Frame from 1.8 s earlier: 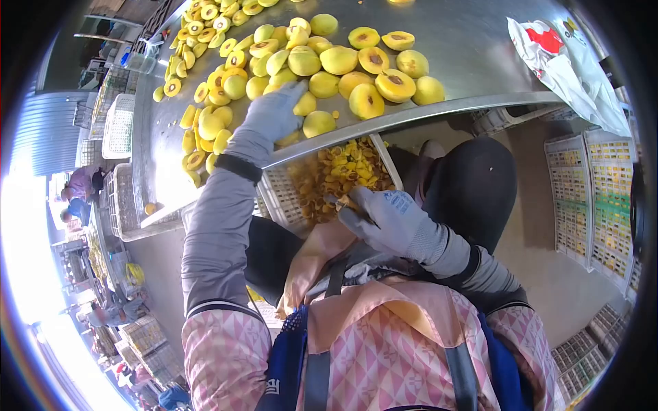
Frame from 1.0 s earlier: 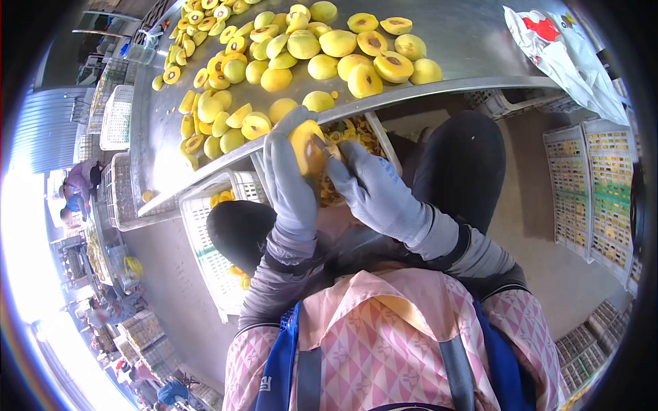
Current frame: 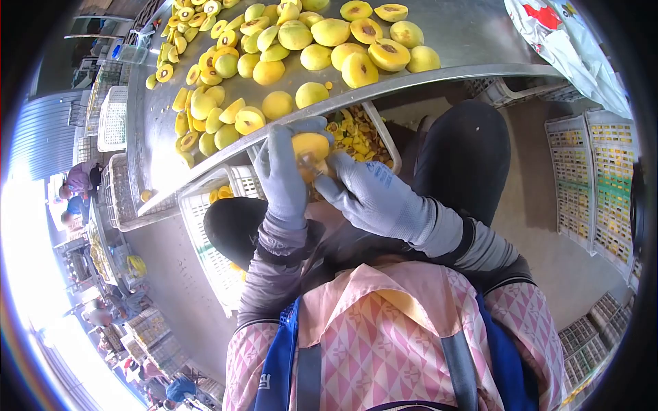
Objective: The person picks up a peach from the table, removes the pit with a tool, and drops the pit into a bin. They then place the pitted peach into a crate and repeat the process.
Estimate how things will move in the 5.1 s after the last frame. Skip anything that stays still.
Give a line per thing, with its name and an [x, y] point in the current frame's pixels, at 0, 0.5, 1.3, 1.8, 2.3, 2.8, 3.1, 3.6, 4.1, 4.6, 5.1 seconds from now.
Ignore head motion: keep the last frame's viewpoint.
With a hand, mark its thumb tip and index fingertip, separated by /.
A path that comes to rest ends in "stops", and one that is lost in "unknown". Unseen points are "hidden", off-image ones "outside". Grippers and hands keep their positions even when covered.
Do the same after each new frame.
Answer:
pitting knife with wooden handle: [319, 166] [321, 172] [323, 174] [326, 179] [330, 175] [331, 146] [323, 154] [328, 163] [326, 168] [332, 179] [335, 180]
yellow peach half: [311, 152] [314, 156] [316, 165] [221, 204] hidden hidden hidden hidden hidden hidden hidden
yellow-green peach half: [311, 96] [311, 96] [311, 96] [311, 96] [311, 96] [289, 121] [296, 151] [309, 152] [323, 153] [297, 171] hidden
left hand: [302, 136]/[310, 130] [289, 135]/[316, 135] [287, 139]/[326, 143] [217, 199]/[190, 180] [308, 94]/[286, 86] [285, 117]/[285, 98] [284, 136]/[288, 121] [308, 140]/[301, 130] [308, 130]/[326, 135] [277, 142]/[298, 151] [222, 142]/[219, 121]
right hand: [323, 189]/[327, 170] [321, 189]/[321, 194] [324, 189]/[327, 179] [332, 195]/[331, 177] [340, 189]/[347, 172] [331, 170]/[340, 154] [326, 173]/[334, 158] [328, 184]/[335, 170] [330, 181]/[341, 175] [335, 190]/[343, 174] [339, 190]/[354, 176]

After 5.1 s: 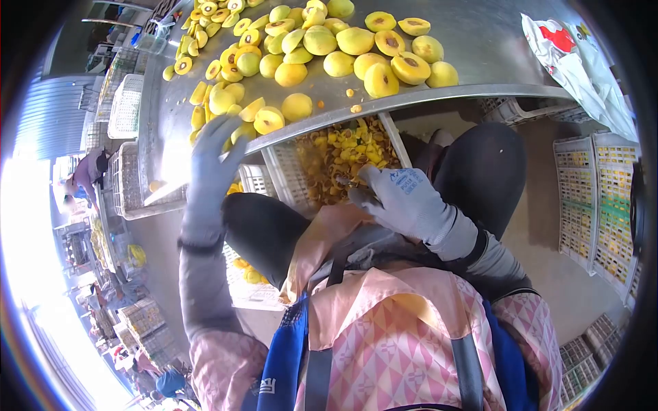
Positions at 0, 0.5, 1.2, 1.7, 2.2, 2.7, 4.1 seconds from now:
pitting knife with wooden handle: [353, 185] [360, 158] [355, 150] [354, 167] [347, 172] hidden [363, 156]
yellow peach half: [297, 107] [292, 91] [334, 144] [338, 156] [339, 158] [345, 157] hidden
left hand: [242, 138]/[241, 117] [293, 96]/[300, 76] [334, 145]/[328, 125] [314, 123]/[348, 135] [308, 129]/[343, 136] [313, 131]/[344, 132] [296, 100]/[292, 78]
right hand: [355, 196]/[370, 183] [360, 176]/[366, 161] [352, 172]/[361, 159] [351, 183]/[359, 171] [346, 187]/[350, 177] [347, 177]/[344, 184] [367, 169]/[369, 158]

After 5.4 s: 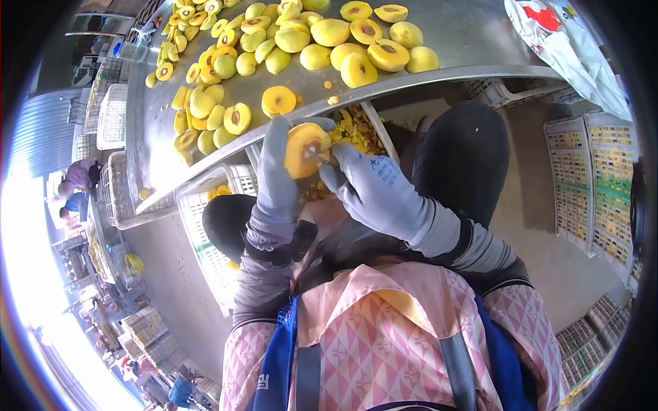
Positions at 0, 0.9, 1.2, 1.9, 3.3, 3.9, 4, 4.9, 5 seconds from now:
pitting knife with wooden handle: [326, 156] [336, 181] [339, 190] [333, 183] [334, 149] [333, 160] [332, 162] [335, 183] [335, 185]
yellow peach half: [306, 150] [309, 156] [314, 163] hidden hidden hidden hidden hidden hidden
yellow peach half: [316, 57] [316, 57] [316, 57] [316, 57] [310, 138] [322, 144] [323, 146] [205, 202] [182, 228]
left hand: [284, 125]/[312, 119] [312, 148]/[319, 126] [300, 142]/[318, 128] [215, 137]/[207, 120] [308, 130]/[304, 112] [301, 115]/[322, 120] [296, 111]/[326, 123] [176, 185]/[202, 178] [160, 208]/[177, 205]
right hand: [328, 177]/[332, 161] [326, 176]/[330, 181] [333, 171]/[333, 197] [342, 195]/[343, 180] [334, 168]/[341, 151] [337, 180]/[341, 164] [336, 179]/[340, 166] [342, 198]/[327, 167] [345, 196]/[336, 172]

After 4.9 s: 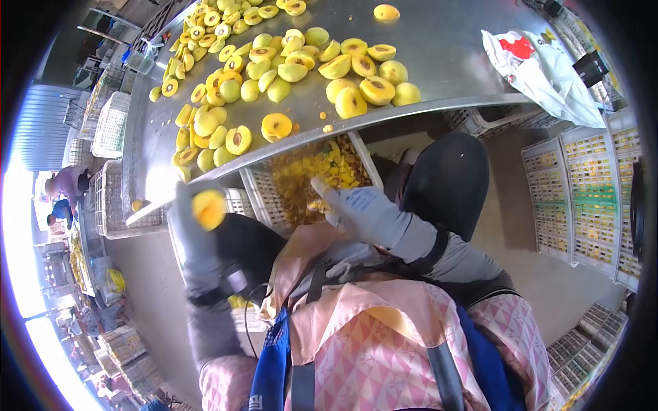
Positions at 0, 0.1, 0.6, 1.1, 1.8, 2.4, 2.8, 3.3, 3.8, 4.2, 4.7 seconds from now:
pitting knife with wooden handle: [326, 202] [326, 204] [368, 98] [373, 79] [421, 35] outside [246, 18] [254, 51] [288, 28] [314, 12] [314, 12]
yellow peach half: [209, 209] [180, 234] hidden hidden hidden hidden hidden hidden hidden hidden hidden
bunch of peach halves: hidden hidden [221, 33] [221, 33] [221, 33] [221, 33] [235, 50] [264, 89] [268, 79] [259, 83] [259, 83]
left hand: [183, 190]/[206, 187] [161, 213]/[178, 212] [195, 209]/[193, 195] [283, 131]/[279, 114] [155, 135]/[153, 130] [165, 70]/[162, 67] [212, 44]/[214, 47] [232, 73]/[237, 66] [206, 115]/[216, 99] [189, 224]/[198, 210] [210, 199]/[217, 185]
right hand: [333, 215]/[320, 186] [335, 214]/[328, 193] [373, 114]/[384, 102] [373, 88]/[385, 82] [403, 22]/[409, 26] outside [240, 25]/[245, 23] [248, 59]/[248, 48] [281, 39]/[285, 40] [310, 24]/[315, 17] [306, 31]/[317, 18]

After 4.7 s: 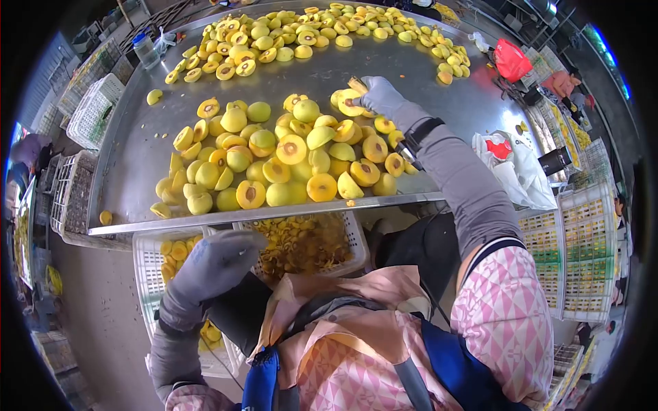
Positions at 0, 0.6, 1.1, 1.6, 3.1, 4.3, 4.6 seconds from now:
pitting knife with wooden handle: [358, 86] [350, 269] [293, 263] [312, 258] [319, 266] stops
yellow-green peach half: [351, 102] [321, 258] [269, 269] [297, 257] [310, 256] [314, 258] [317, 258]
left hand: [252, 254]/[261, 241] [312, 274]/[301, 237] [286, 263]/[263, 239] [292, 247]/[291, 225] [292, 233]/[312, 235] [301, 237]/[317, 239] [301, 239]/[319, 238]
right hand: [347, 102]/[356, 91] [325, 264]/[330, 246] [294, 278]/[293, 269] [313, 275]/[318, 252] [314, 278]/[312, 265] [320, 280]/[317, 286] [327, 285]/[320, 286]

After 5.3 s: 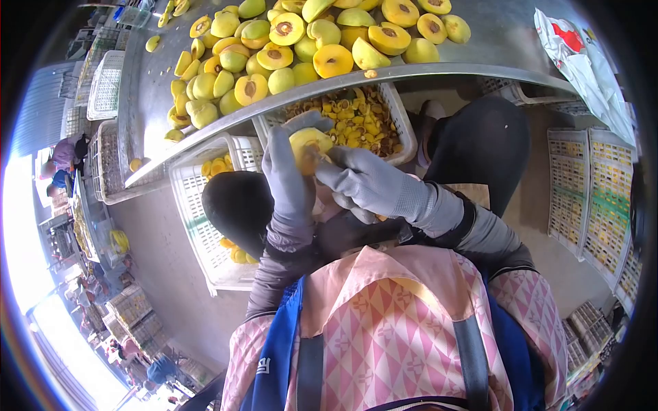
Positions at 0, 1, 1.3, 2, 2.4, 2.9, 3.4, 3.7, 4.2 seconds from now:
pitting knife with wooden handle: [323, 158] [324, 163] [325, 165] [334, 139] [330, 119] [341, 111] [322, 165] [329, 137] [332, 137]
yellow-green peach half: [311, 148] [326, 150] [298, 154] hidden hidden hidden hidden hidden hidden
yellow peach half: [251, 89] [251, 89] [251, 89] [251, 88] [251, 87] [303, 118] [315, 132] [302, 133] [310, 132]
left hand: [300, 133]/[310, 118] [320, 135]/[331, 131] [278, 122]/[308, 121] [245, 89]/[233, 85] [253, 90]/[244, 79] [293, 104]/[302, 92] [304, 122]/[297, 110] [309, 120]/[291, 113] [311, 120]/[296, 106]
right hand: [320, 177]/[323, 184] [331, 175]/[322, 163] [334, 171]/[330, 172] [337, 156]/[347, 143] [328, 136]/[334, 131] [326, 130]/[324, 114] [322, 181]/[326, 154] [327, 159]/[337, 146] [331, 158]/[341, 147]

